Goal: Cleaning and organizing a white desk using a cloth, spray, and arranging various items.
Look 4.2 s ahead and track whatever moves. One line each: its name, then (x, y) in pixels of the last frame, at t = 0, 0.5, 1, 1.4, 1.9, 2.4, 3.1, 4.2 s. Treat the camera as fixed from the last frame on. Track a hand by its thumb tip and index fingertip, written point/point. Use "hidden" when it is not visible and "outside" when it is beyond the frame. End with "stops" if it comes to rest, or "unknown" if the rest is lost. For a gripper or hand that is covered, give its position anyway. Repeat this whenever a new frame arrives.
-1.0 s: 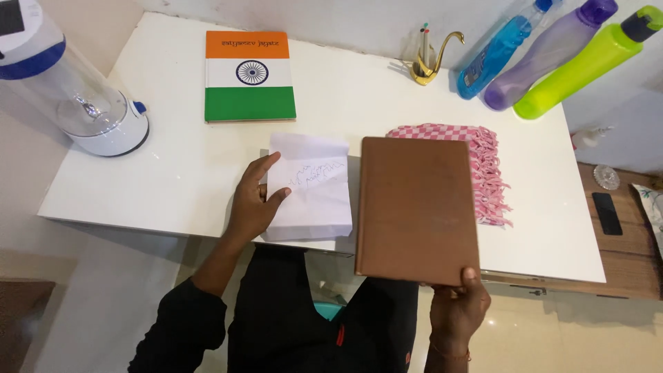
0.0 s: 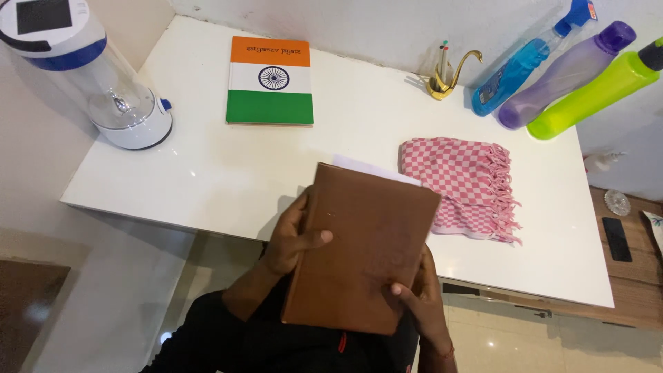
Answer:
brown hardcover diary: (360, 249) (383, 183) (374, 167) (378, 165) (401, 116) (307, 154) (297, 146) (352, 146)
Indian flag notebook: (270, 80) (270, 80) (273, 75) (269, 81) (278, 135) (262, 117) hidden hidden
left hand: (328, 230)/(328, 187) (352, 155)/(344, 113) (286, 127)/(289, 104) (241, 89)/(245, 67) (277, 193)/(291, 176) (247, 149)/(264, 143) (274, 172)/(244, 140) (324, 204)/(311, 144)
right hand: (396, 282)/(414, 239) (413, 198)/(412, 174) (398, 175)/(401, 164) (401, 172)/(403, 161) (434, 142)/(419, 121) (339, 148)/(343, 139) (325, 153)/(347, 142) (424, 202)/(442, 186)

